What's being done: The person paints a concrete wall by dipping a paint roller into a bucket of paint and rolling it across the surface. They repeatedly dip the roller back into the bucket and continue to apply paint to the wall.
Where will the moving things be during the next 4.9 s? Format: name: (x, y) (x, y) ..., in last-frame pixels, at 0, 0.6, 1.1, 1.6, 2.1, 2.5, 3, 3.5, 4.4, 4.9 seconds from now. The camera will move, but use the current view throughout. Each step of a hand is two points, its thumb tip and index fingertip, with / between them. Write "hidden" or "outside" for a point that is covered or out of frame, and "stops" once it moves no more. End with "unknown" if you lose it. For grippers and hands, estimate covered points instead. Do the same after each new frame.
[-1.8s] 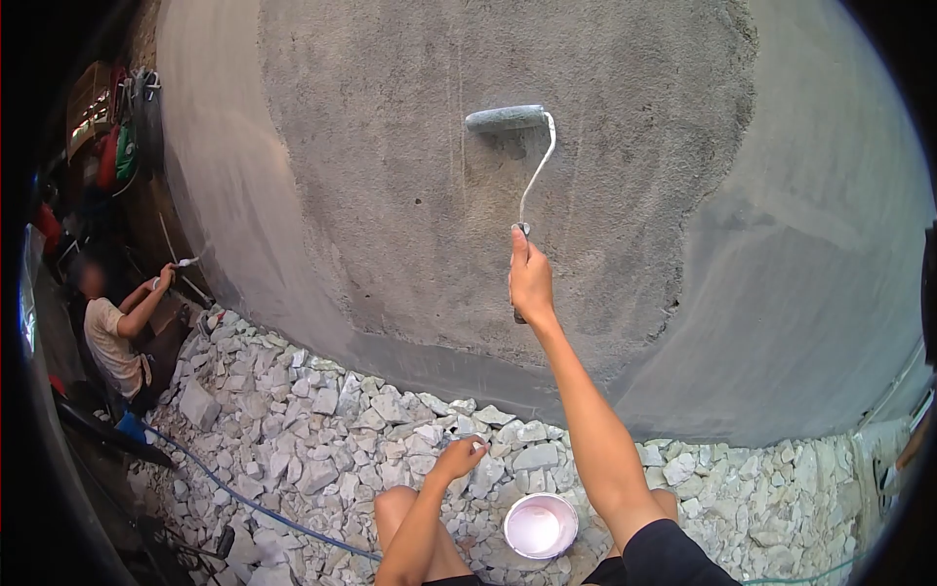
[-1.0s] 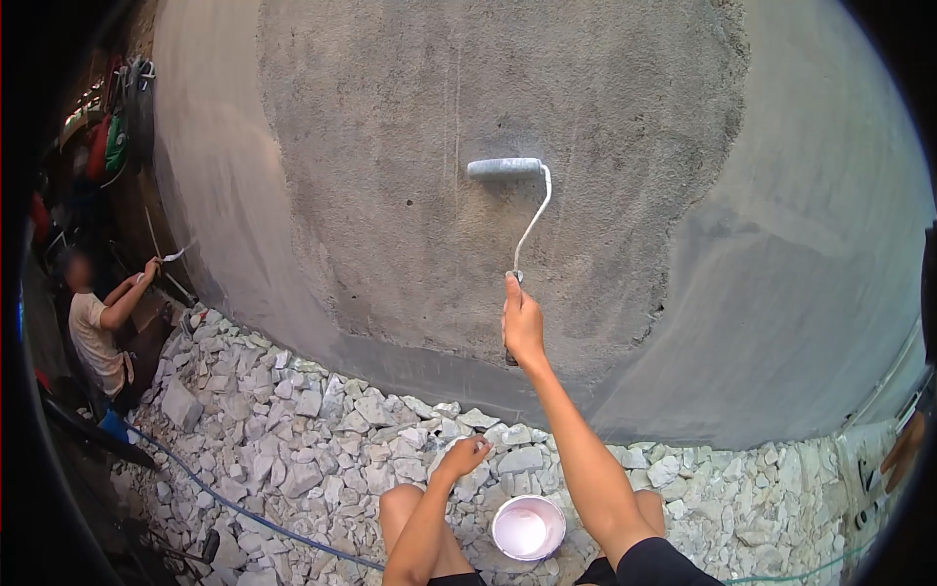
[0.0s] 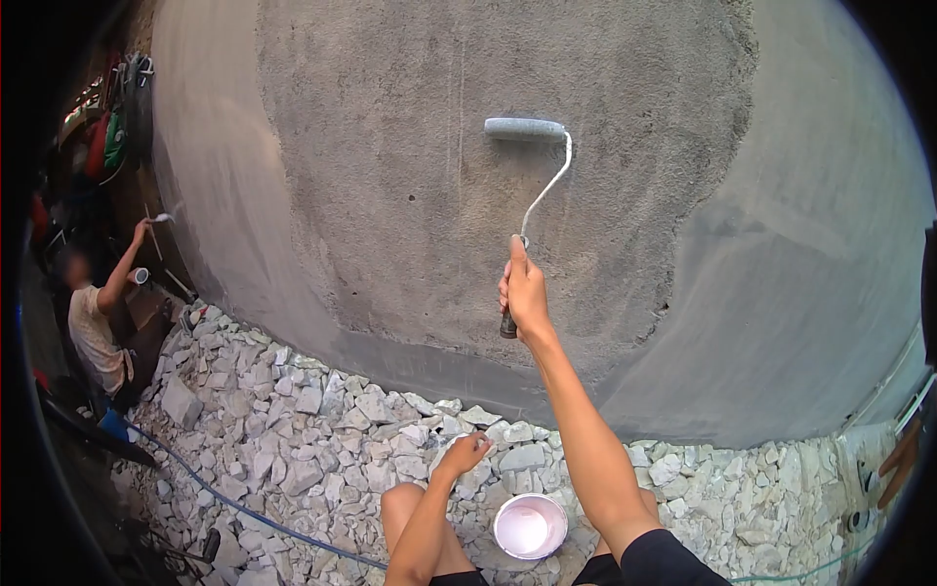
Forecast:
paint roller with black handle: (526, 129) (471, 121) (479, 174) (477, 168) (472, 171) (469, 189) (457, 162) (454, 183) (508, 225) (620, 110)
left hand: (491, 444)/(485, 442) (497, 444)/(492, 441) (494, 445)/(489, 443) (498, 446)/(493, 444) (501, 446)/(496, 444) (507, 447)/(502, 445) (512, 446)/(507, 444) (507, 443)/(503, 441) (495, 444)/(490, 441) (516, 445)/(512, 442)
right hand: (520, 243)/(510, 278) (491, 224)/(494, 260) (491, 278)/(490, 313) (486, 274)/(482, 310) (488, 275)/(487, 306) (470, 292)/(467, 317) (462, 267)/(463, 294) (458, 285)/(459, 312) (518, 326)/(521, 356) (631, 224)/(624, 263)

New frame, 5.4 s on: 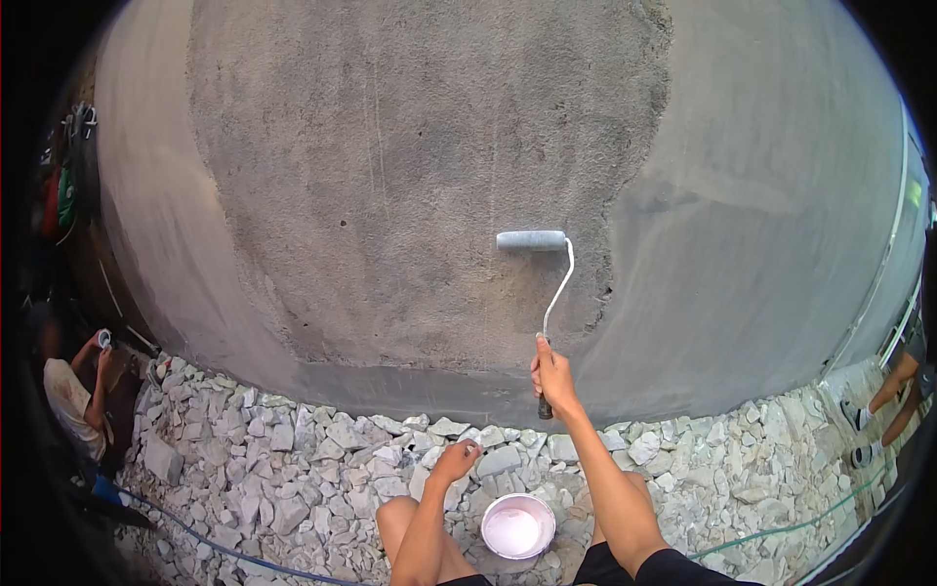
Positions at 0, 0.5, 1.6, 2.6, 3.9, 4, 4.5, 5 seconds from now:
paint roller with black handle: (531, 240) (533, 86) (558, 92) (559, 121) (597, 188) (597, 171) (586, 144) (579, 107)
right hand: (542, 337)/(536, 367) (558, 187)/(552, 222) (575, 196)/(574, 232) (562, 224)/(564, 266) (610, 283)/(607, 315) (613, 269)/(609, 305) (592, 247)/(585, 287) (589, 206)/(585, 249)

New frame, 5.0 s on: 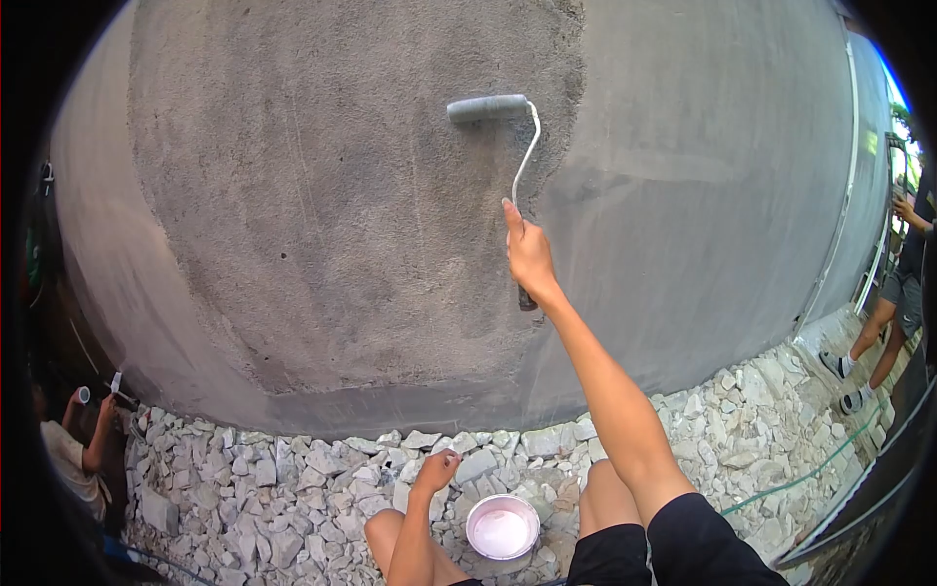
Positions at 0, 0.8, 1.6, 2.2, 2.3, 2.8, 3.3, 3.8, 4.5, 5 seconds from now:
paint roller with black handle: (488, 108) (495, 241) (522, 163) (527, 253) (524, 228) (515, 224) (514, 200) (512, 263) (511, 203) (525, 299)
right hand: (508, 206)/(512, 248) (511, 328)/(511, 346) (540, 250)/(547, 286) (550, 333)/(552, 356) (546, 314)/(543, 338) (525, 316)/(523, 336) (520, 297)/(522, 322) (523, 345)/(525, 370) (531, 286)/(538, 311) (543, 367)/(548, 391)

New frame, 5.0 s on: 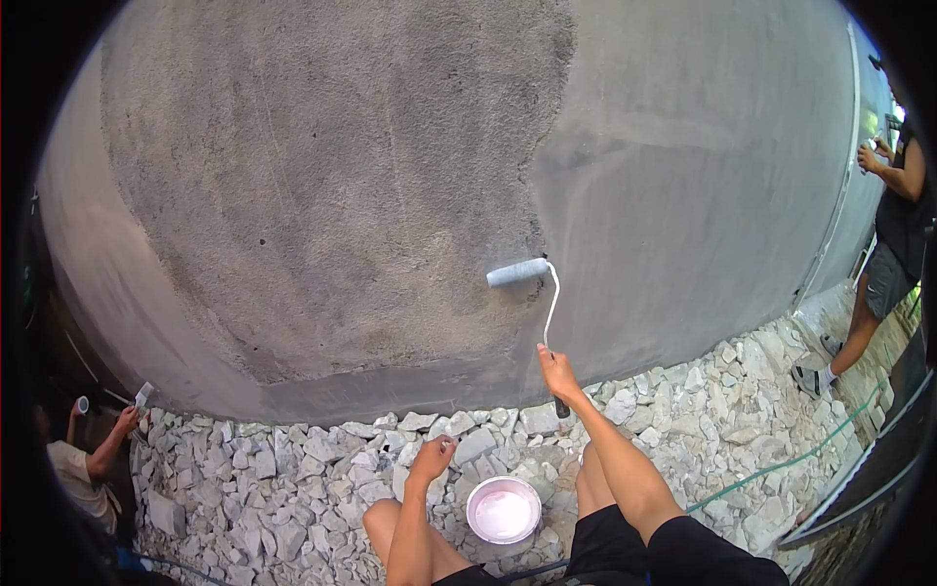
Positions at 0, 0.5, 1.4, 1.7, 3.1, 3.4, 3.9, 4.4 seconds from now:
paint roller with black handle: (518, 272) (531, 251) (543, 279) (542, 260) (530, 338) (545, 272) (542, 296) (524, 385)
right hand: (539, 344)/(545, 368) (558, 333)/(559, 357) (565, 354)/(566, 380) (568, 340)/(570, 368) (553, 396)/(554, 426) (560, 349)/(559, 381) (561, 366)/(562, 397) (569, 449)/(578, 472)

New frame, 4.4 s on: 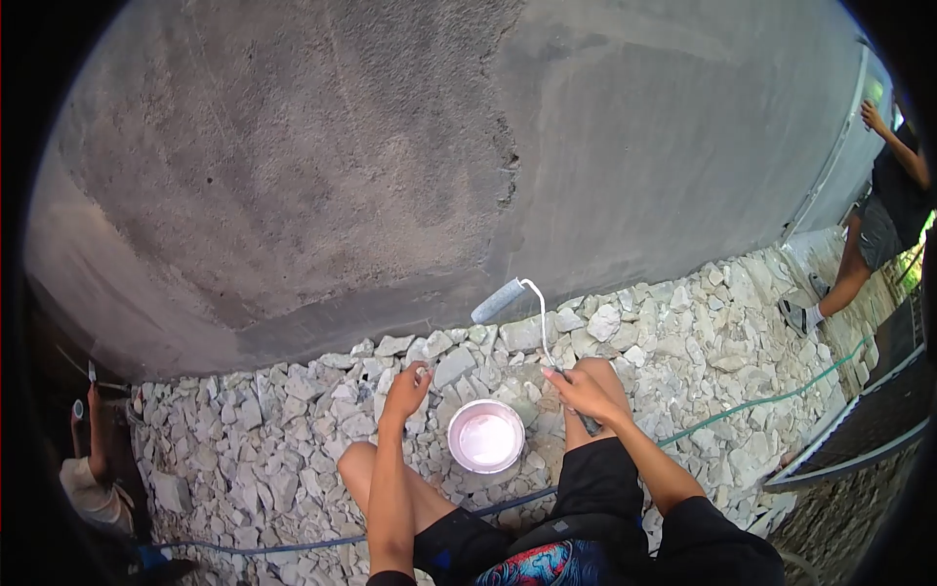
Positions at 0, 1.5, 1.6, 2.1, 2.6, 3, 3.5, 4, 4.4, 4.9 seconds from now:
paint roller with black handle: (498, 300) (477, 439) (478, 438) (475, 437) (478, 440) (475, 435) (473, 434) (471, 443) (479, 448) (491, 447)
left hand: (432, 372)/(425, 366) (439, 381)/(432, 378) (440, 381)/(432, 377) (443, 380)/(435, 375) (442, 381)/(435, 376) (445, 379)/(437, 375) (448, 377)/(440, 373) (451, 391)/(442, 388) (467, 424)/(460, 408) (459, 429)/(465, 412)
right hand: (550, 371)/(561, 396) (498, 478)/(495, 476) (498, 478)/(495, 477) (508, 476)/(501, 471) (510, 476)/(504, 471) (498, 476)/(494, 473) (506, 469)/(502, 467) (526, 473)/(527, 462) (532, 476)/(533, 476) (537, 483)/(530, 481)

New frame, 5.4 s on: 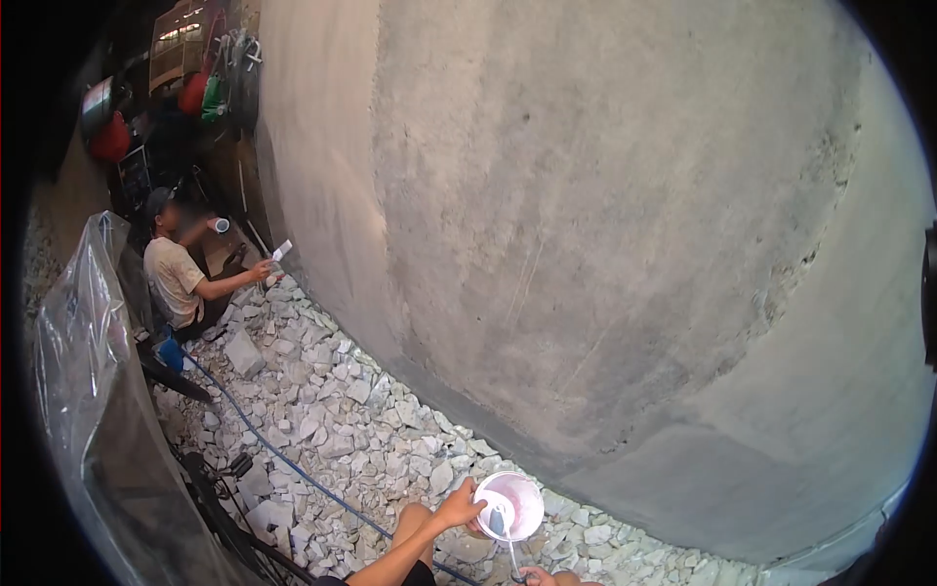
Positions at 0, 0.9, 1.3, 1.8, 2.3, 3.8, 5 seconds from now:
paint roller with black handle: (498, 522) (217, 375) (225, 366) (277, 284) (283, 271) (253, 250) (274, 274)
small pinkish-white paint bucket: (508, 507) (167, 321) (201, 330) (270, 287) (278, 262) (246, 233) (269, 261)
left hand: (485, 506)/(478, 494) (181, 392)/(172, 383) (197, 394)/(189, 388) (246, 331)/(240, 327) (255, 300)/(251, 297) (231, 267)/(231, 263) (255, 290)/(255, 287)
right hand: (512, 583)/(514, 574) (285, 504)/(314, 522) (278, 444)/(312, 449) (320, 310)/(339, 312) (318, 287)/(336, 290) (253, 270)/(266, 284) (279, 285)/(291, 296)

